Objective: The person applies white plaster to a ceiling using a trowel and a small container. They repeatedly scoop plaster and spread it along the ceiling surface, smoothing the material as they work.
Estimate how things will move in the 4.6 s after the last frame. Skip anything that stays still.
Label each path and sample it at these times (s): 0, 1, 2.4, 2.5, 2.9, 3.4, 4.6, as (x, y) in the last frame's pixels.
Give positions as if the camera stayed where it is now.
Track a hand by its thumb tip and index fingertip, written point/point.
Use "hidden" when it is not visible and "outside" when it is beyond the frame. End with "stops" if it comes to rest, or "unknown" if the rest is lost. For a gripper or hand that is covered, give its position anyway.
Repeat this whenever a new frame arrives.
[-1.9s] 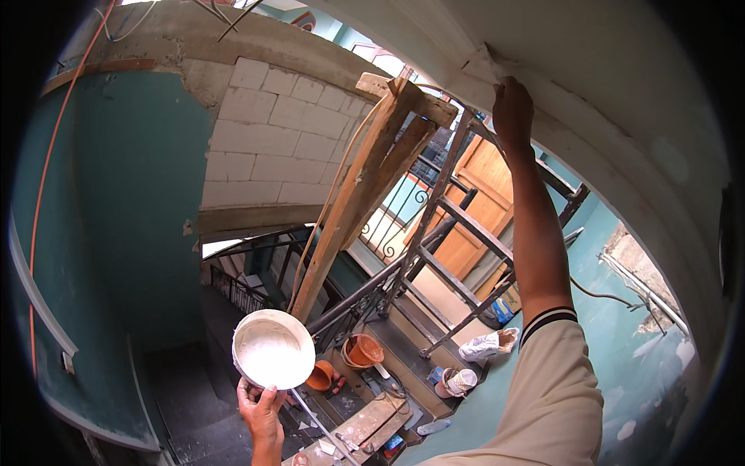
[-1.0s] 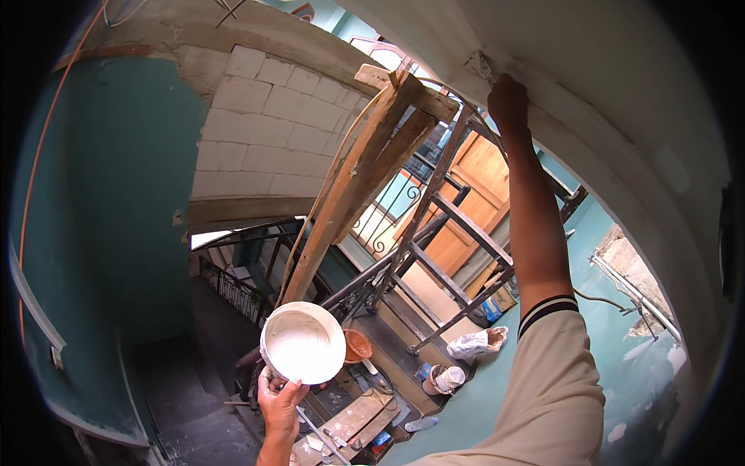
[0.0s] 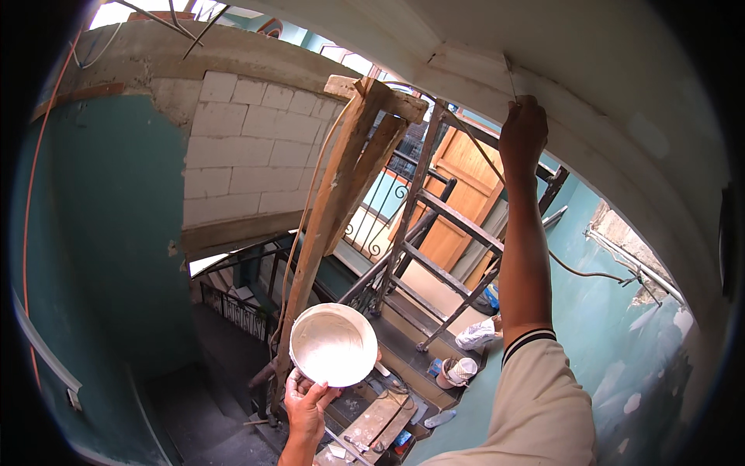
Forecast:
small white plaster tub: (333, 346) (327, 341) (318, 340) (317, 339) (309, 339) stops
metal putty knife: (513, 91) (475, 72) (459, 68) (455, 64) (475, 77) (466, 74) (458, 71)
left hand: (325, 381)/(309, 367) (323, 378)/(305, 362) (315, 375)/(298, 362) (314, 375)/(297, 362) (307, 375)/(290, 363) stops
right hand: (512, 104)/(519, 105) (474, 82)/(480, 84) (461, 80)/(461, 79) (461, 76)/(461, 76) (482, 91)/(482, 89) (479, 89)/(471, 79) (469, 83)/(468, 82)

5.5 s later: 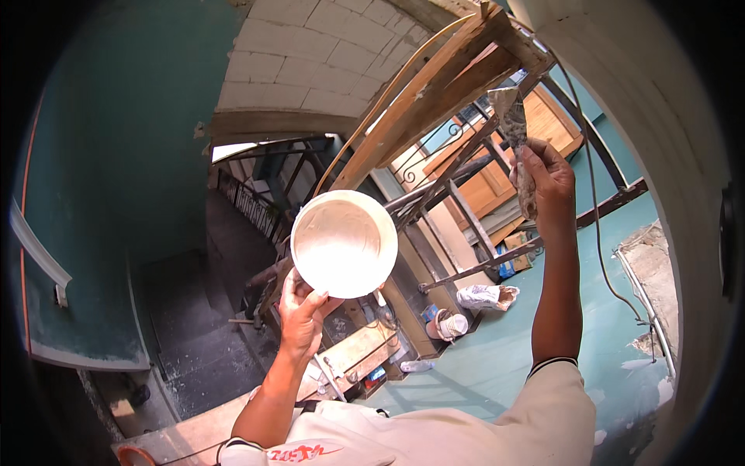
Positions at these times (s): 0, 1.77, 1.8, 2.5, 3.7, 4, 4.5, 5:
small white plaster tub: (343, 243) (338, 266) (336, 265) (329, 260) (327, 263) (321, 262) stops
metal putty knife: (517, 142) (580, 50) (578, 47) (582, 41) (589, 42) (596, 48) (583, 45) (577, 42)
left hand: (326, 291)/(310, 264) (333, 317)/(299, 284) (332, 317)/(298, 284) (327, 310)/(297, 280) (325, 312)/(295, 282) (319, 311)/(288, 282) stops
right hand: (524, 149)/(517, 145) (582, 55)/(583, 54) (581, 53)/(583, 53) (584, 52)/(586, 52) (595, 56)/(596, 56) (606, 66)/(602, 57) (590, 58)/(586, 47) (585, 57)/(584, 53)

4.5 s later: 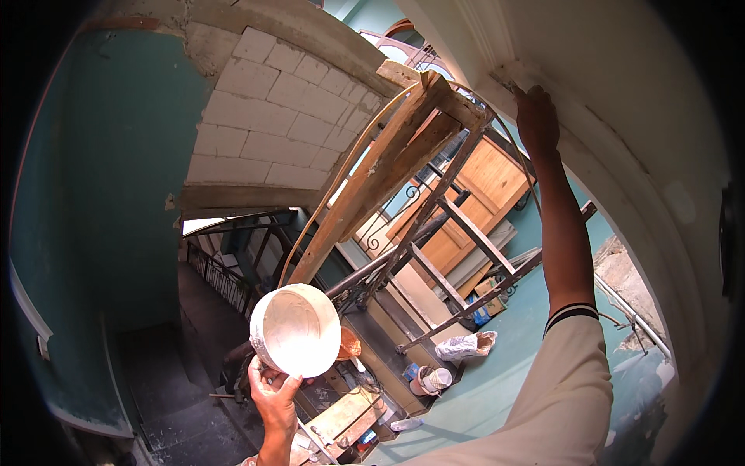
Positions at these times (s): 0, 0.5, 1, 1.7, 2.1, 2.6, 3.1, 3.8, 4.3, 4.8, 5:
small white plaster tub: (296, 331) (295, 332) (295, 331) (289, 332) (291, 333) (295, 331) (287, 332) (300, 331) (315, 318) (305, 308) (308, 320)
metal putty knife: (516, 89) (510, 88) (509, 88) (520, 82) (524, 80) (503, 90) (504, 86) (517, 84) (410, 251) (508, 149) (506, 90)
left hand: (298, 375)/(266, 351) (297, 375)/(264, 352) (297, 373)/(264, 352) (291, 374)/(260, 354) (293, 374)/(262, 354) (297, 374)/(264, 352) (291, 375)/(258, 353) (301, 373)/(269, 350) (299, 364)/(284, 338) (288, 354)/(271, 330) (293, 365)/(273, 341)
right hand: (523, 100)/(518, 90) (519, 100)/(517, 96) (518, 100)/(517, 95) (526, 98)/(522, 86) (530, 96)/(530, 85) (510, 106)/(506, 93) (511, 98)/(512, 99) (526, 93)/(527, 96) (421, 268)/(409, 248) (502, 159)/(509, 148) (503, 95)/(509, 89)

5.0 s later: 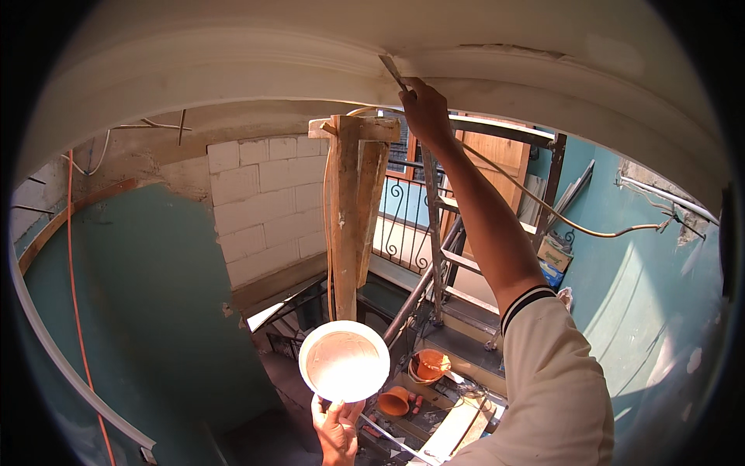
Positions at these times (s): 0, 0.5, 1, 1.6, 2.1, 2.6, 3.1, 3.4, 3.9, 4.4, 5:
small white plaster tub: (345, 362) (337, 370) (373, 362) (453, 300) (479, 308) (417, 308) (420, 329) (418, 333) (425, 335) stops
metal putty knife: (402, 84) (396, 77) (443, 75) (570, 93) (540, 324) (622, 285) hidden hidden hidden hidden hidden
left hand: (340, 401)/(325, 387) (337, 408)/(320, 397) (363, 400)/(348, 387) (432, 336)/(420, 321) (456, 344)/(449, 327) (393, 343)/(395, 332) (390, 353)/(400, 349) (391, 360)/(399, 355) (401, 365)/(403, 356) (408, 362)/(415, 359) (403, 362)/(409, 354)
right hand: (401, 91)/(405, 81) (392, 85)/(397, 75) (442, 87)/(445, 75) (573, 110)/(571, 98) (549, 326)/(544, 325) (620, 299)/(616, 285) unknown

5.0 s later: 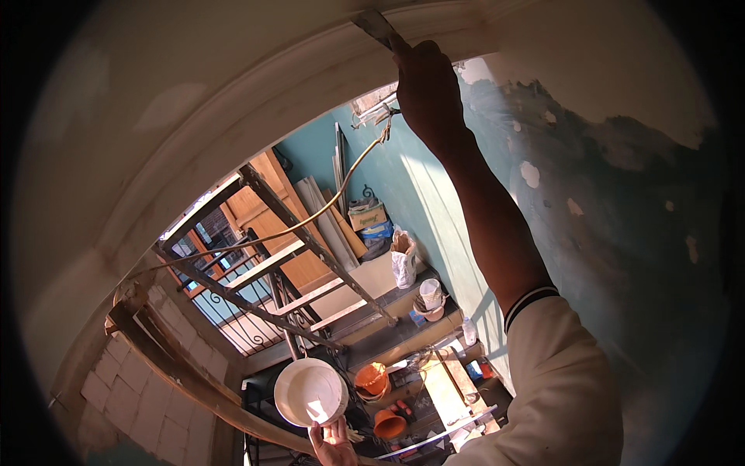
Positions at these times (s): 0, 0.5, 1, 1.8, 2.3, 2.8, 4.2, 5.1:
small white plaster tub: (311, 394) (318, 391) (323, 386) (316, 395) (313, 406) (315, 397) (313, 410) (319, 409)
metal putty knife: (395, 43) (455, 34) (460, 38) (369, 63) (269, 139) (433, 35) (287, 87) (478, 36)
left hand: (311, 426)/(315, 414) (320, 422)/(325, 413) (324, 417)/(329, 410) (323, 426)/(321, 418) (328, 436)/(327, 427) (315, 428)/(319, 419) (328, 449)/(316, 432) (322, 440)/(323, 428)
right hand: (407, 71)/(393, 35) (455, 52)/(456, 29) (458, 54)/(457, 34) (367, 48)/(354, 41) (272, 144)/(267, 118) (430, 52)/(434, 26) (289, 110)/(288, 80) (477, 52)/(481, 30)

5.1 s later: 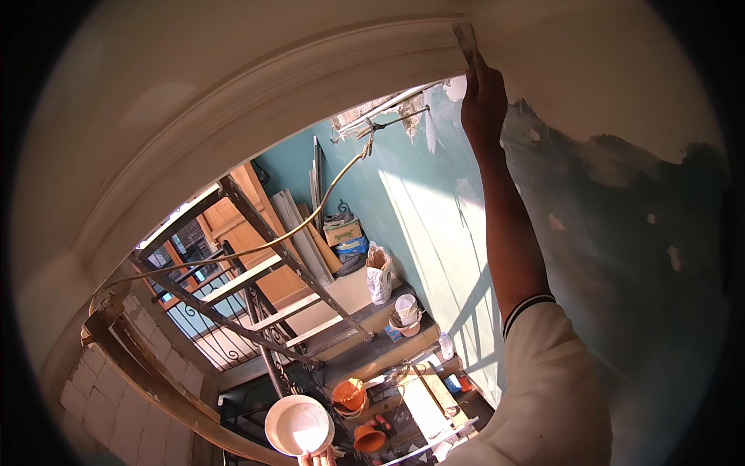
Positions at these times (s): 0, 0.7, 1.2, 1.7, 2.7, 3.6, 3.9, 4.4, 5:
small white plaster tub: (299, 426) (310, 421) (314, 419) (312, 420) (302, 431) (287, 465) outside outside outside
metal putty knife: (470, 55) (466, 45) (464, 44) (399, 56) (334, 67) (162, 178) (120, 223) (283, 446) (261, 106)
left hand: (304, 457)/(304, 446) (312, 451)/(315, 442) (323, 447)/(317, 439) (320, 449)/(317, 440) (310, 459)/(309, 448) outside outside outside outside
right hand: (468, 71)/(474, 49) (464, 65)/(465, 40) (462, 64)/(465, 42) (406, 80)/(404, 51) (338, 96)/(337, 63) (178, 200)/(167, 167) (133, 243)/(121, 218) (292, 436)/(283, 440) (249, 117)/(260, 88)

